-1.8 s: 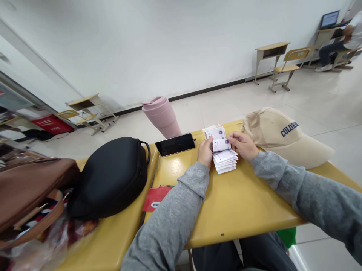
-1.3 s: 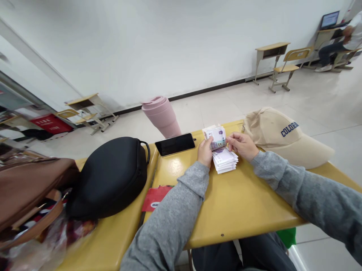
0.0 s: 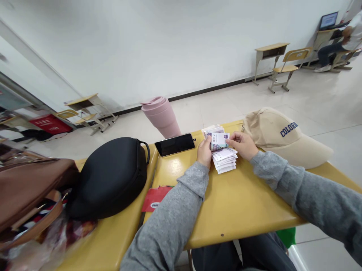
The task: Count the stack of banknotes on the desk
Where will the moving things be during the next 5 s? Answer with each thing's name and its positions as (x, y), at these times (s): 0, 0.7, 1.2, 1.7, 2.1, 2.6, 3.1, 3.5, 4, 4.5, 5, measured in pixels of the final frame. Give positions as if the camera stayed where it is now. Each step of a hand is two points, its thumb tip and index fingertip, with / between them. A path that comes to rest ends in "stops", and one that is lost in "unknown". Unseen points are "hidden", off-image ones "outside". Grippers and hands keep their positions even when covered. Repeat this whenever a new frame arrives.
left hand: (211, 135)/(215, 136) (212, 136)/(217, 137) (213, 136)/(216, 138) (212, 136)/(215, 139) (214, 136)/(216, 137) (214, 135)/(215, 138) (212, 136)/(215, 137) (212, 135)/(216, 138) (212, 135)/(215, 138) (215, 137)/(216, 137) (217, 139)/(217, 137)

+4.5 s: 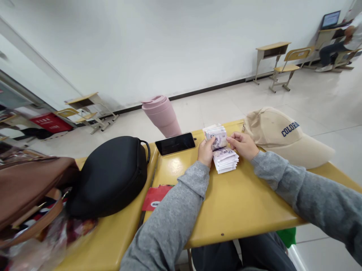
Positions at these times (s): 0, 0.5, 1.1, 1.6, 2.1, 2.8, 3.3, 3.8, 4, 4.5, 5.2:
left hand: (216, 137)/(217, 136) (218, 138)/(218, 136) (212, 135)/(216, 138) (213, 136)/(216, 138) (214, 135)/(217, 136) (220, 140)/(218, 136) (216, 135)/(218, 136) (219, 138)/(222, 138) (217, 138)/(220, 138) (211, 137)/(217, 138) (216, 142)/(219, 143)

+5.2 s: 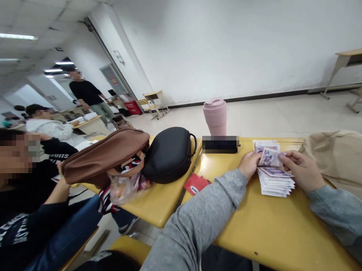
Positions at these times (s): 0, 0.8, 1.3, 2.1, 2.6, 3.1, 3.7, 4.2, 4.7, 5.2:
left hand: (265, 152)/(268, 154) (264, 149)/(266, 151) (266, 149)/(266, 149) (272, 155)/(268, 151) (265, 146)/(267, 150) (264, 146)/(266, 150) (264, 146)/(265, 149) (264, 145)/(264, 149) (264, 146)/(264, 145) (271, 152)/(268, 148)
right hand: (280, 157)/(280, 160) (283, 152)/(285, 158) (282, 154)/(285, 158) (278, 154)/(285, 162) (281, 152)/(286, 163) (283, 152)/(286, 162) (282, 152)/(283, 158) (284, 151)/(286, 159) (285, 150)/(283, 159) (279, 152)/(287, 160)

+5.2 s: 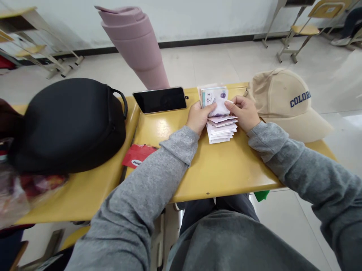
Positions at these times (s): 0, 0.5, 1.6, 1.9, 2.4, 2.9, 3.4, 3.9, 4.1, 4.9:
left hand: (217, 103)/(215, 99) (208, 96)/(210, 96) (208, 96)/(211, 96) (207, 95)/(211, 95) (211, 97)/(213, 98) (213, 98)/(215, 98) (217, 103)/(215, 100) (209, 96)/(212, 96) stops

